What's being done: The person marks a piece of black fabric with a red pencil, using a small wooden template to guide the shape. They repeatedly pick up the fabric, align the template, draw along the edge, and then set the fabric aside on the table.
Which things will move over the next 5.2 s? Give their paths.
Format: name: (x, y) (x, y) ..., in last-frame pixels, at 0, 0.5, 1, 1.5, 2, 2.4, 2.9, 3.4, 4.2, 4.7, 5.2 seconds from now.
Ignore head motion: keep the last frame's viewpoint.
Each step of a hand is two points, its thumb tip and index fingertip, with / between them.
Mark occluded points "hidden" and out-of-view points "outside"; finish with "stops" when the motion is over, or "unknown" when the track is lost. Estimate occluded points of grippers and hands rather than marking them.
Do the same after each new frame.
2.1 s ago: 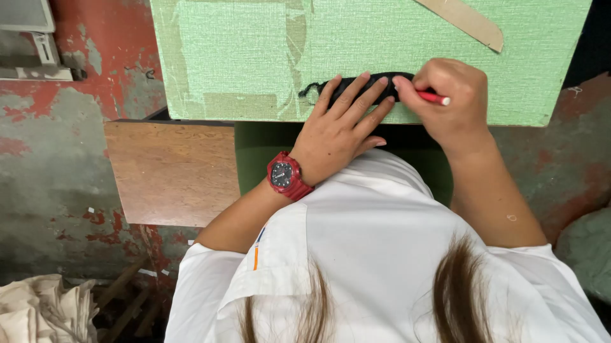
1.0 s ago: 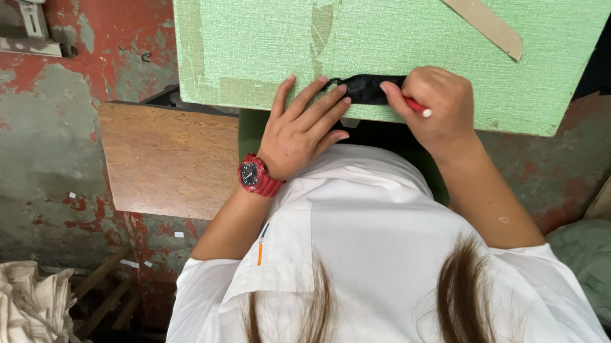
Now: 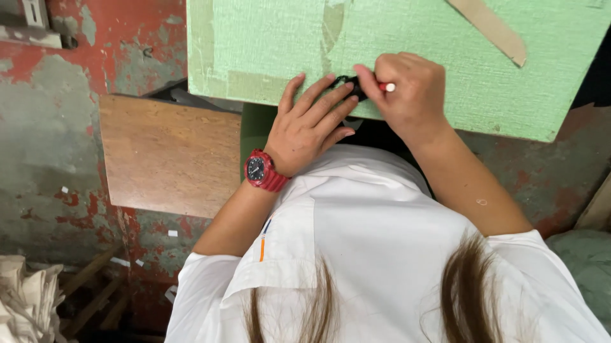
red pencil: (384, 88) (440, 87) (418, 82) (415, 81) (402, 80) (515, 73) outside outside outside stops
black fabric strip: (359, 89) (389, 88) (378, 85) (373, 85) (369, 87) (404, 84) outside outside stops
left hand: (357, 128)/(357, 97) (357, 124)/(359, 95) (356, 123)/(358, 95) (355, 123)/(357, 95) (355, 121)/(357, 94) (362, 88)/(351, 63) outside outside outside outside outside
right hand: (358, 61)/(393, 92) (409, 74)/(428, 87) (382, 65)/(426, 92) (386, 74)/(400, 82) (365, 69)/(403, 88) (484, 50)/(481, 53) outside outside outside outside outside

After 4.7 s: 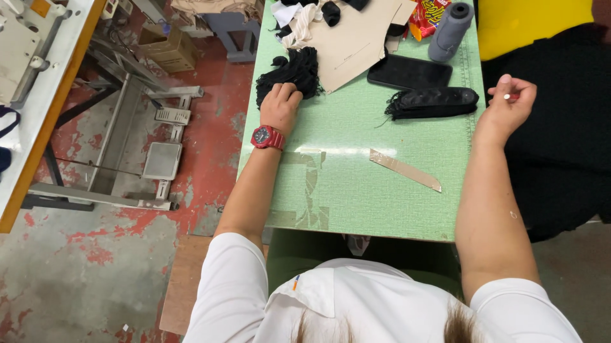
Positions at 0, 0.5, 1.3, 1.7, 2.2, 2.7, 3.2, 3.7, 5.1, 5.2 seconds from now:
red pencil: (510, 96) (509, 97) (523, 98) (454, 189) (384, 227) (421, 206) (389, 199) (418, 228) (425, 217) (427, 217)
black fabric strip: hidden hidden (286, 96) (352, 190) (353, 197) (354, 201) (357, 198) (364, 211) stops
left hand: (292, 98)/(298, 97) (303, 90)/(299, 92) (279, 101)/(270, 90) (342, 218)/(340, 197) (351, 241)/(350, 202) (332, 209)/(333, 196) (333, 195)/(338, 197) (329, 208)/(340, 209) (348, 208)/(341, 211) (347, 207)/(341, 212)
right hand: (509, 76)/(509, 85) (507, 77)/(506, 85) (525, 77)/(523, 83) (425, 181)/(430, 180) (363, 234)/(364, 207) (397, 201)/(400, 193) (366, 207)/(372, 200) (398, 217)/(397, 217) (397, 208)/(408, 213) (399, 208)/(409, 212)

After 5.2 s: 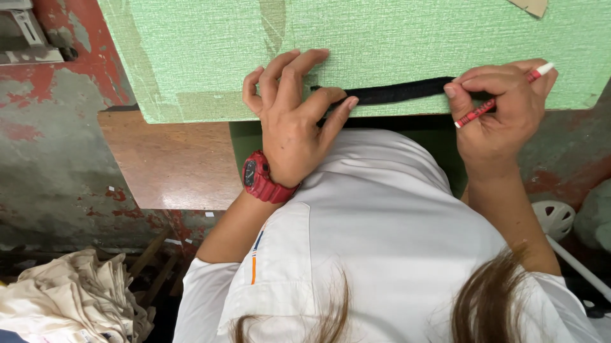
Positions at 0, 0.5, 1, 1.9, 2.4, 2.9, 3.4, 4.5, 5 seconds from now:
red pencil: (502, 97) (504, 96) (475, 104) (503, 137) (462, 143) (444, 139) (449, 135) (496, 36) (538, 15)
black fabric strip: (391, 92) (390, 93) (391, 94) (427, 124) (433, 87) (426, 79) (422, 71) (398, 75) (383, 74)
left hand: (354, 93)/(342, 101) (353, 91)/(335, 103) (353, 91)/(336, 94) (397, 114)/(384, 114) (435, 51)/(430, 50) (430, 28)/(427, 37) (416, 18)/(411, 19) (349, 92)/(373, 72) (402, 132)/(409, 76)
right hand: (448, 77)/(467, 86) (445, 79)/(472, 91) (474, 91)/(440, 94) (455, 138)/(470, 127) (447, 130)/(442, 127) (433, 139)/(429, 120) (428, 122)/(427, 118) (437, 66)/(468, 54) (481, 25)/(511, 15)

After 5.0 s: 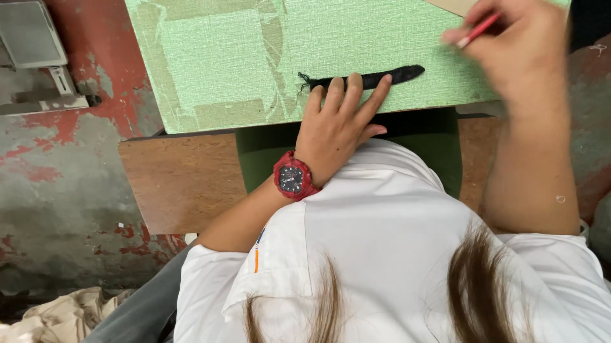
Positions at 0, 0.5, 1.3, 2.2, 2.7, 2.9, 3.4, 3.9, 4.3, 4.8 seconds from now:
red pencil: (484, 26) (504, 1) (435, 40) (473, 56) (460, 48) (455, 48) (445, 38) (461, 34) (454, 40) (453, 42)
black fabric strip: (367, 80) (366, 79) (342, 81) (329, 77) (330, 77) (328, 78) (323, 77) (333, 75) (324, 77) (323, 77)
flat tan template: (449, 6) (443, 3) (376, 82) (403, 76) (411, 74) (413, 74) (409, 72) (409, 68) (407, 68) (404, 69)
left hand: (389, 129)/(387, 78) (389, 128)/(385, 79) (389, 125)/(386, 82) (409, 78)/(413, 61) (413, 77)/(418, 63) (413, 77)/(418, 65) (408, 73)/(414, 58) (412, 72)/(419, 55) (411, 70)/(416, 54) (413, 68)/(415, 51)
right hand: (442, 38)/(463, 28) (465, 17)/(483, 4) (419, 62)/(409, 63) (438, 67)/(442, 66) (424, 64)/(438, 56) (423, 70)/(436, 55) (424, 66)/(430, 46) (427, 53)/(443, 45) (425, 57)/(440, 49) (422, 58)/(440, 51)

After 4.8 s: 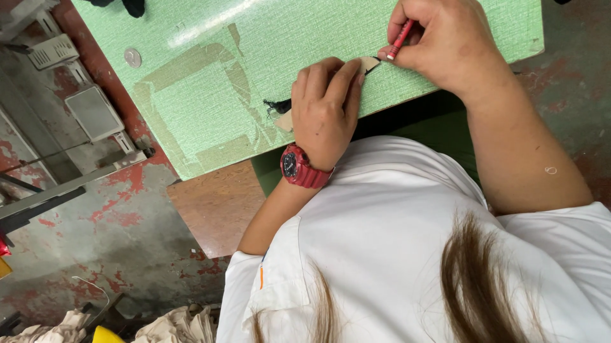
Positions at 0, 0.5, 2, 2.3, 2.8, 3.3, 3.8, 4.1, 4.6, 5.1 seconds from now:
red pencil: (405, 31) (441, 31) (403, 52) (384, 60) (337, 97) (319, 85) (312, 72) (310, 74) (302, 80) (301, 107)
black fabric strip: (284, 105) (281, 104) (287, 101) (287, 101) (290, 99) (298, 95) (318, 80) (322, 78) (330, 78) (342, 62)
flat tan template: (327, 91) (326, 89) (324, 89) (324, 89) (305, 103) (310, 99) (306, 93) (306, 94) (304, 97) (298, 101)
left hand: (359, 75)/(357, 59) (355, 73)/(354, 62) (340, 73)/(339, 69) (340, 92)/(334, 76) (269, 118)/(270, 106) (258, 123)/(274, 109) (273, 108)/(270, 111) (277, 107)/(272, 110) (273, 109)/(269, 115) (276, 110)/(266, 119)
right hand: (380, 55)/(394, 45) (457, 18)/(397, 29) (363, 50)/(383, 55) (352, 55)/(364, 56) (307, 116)/(309, 95) (313, 102)/(306, 106) (303, 94)/(302, 93) (301, 95)/(301, 95) (284, 103)/(291, 91) (278, 107)/(297, 107)

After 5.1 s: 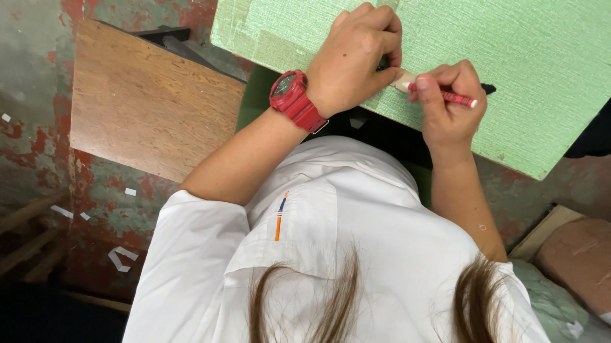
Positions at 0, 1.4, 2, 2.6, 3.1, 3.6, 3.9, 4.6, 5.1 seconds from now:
red pencil: (441, 94) (440, 94) (553, 93) (562, 112) (586, 113) (503, 122) (492, 121) (503, 120) (474, 115)
black fabric strip: (485, 89) (485, 87) (445, 84) (456, 114) (470, 104) (457, 104) (453, 104) (450, 104) (438, 100)
flat tan template: (405, 81) (406, 76) (457, 14) (455, 19) stops
left hand: (398, 72)/(388, 73) (400, 67)/(394, 66) (419, 1)/outside (434, 103)/(428, 101) (445, 107)/(454, 86) (433, 136)/(457, 111) (431, 136)/(457, 112) (406, 129)/(419, 105) (404, 127)/(416, 104)
right hand: (422, 75)/(431, 90) (405, 77)/(412, 94) (494, 89)/(519, 73) (509, 109)/(535, 114) (552, 95)/(553, 97) (497, 102)/(490, 114) (477, 100)/(479, 121) (485, 105)/(488, 109) (459, 97)/(467, 107)

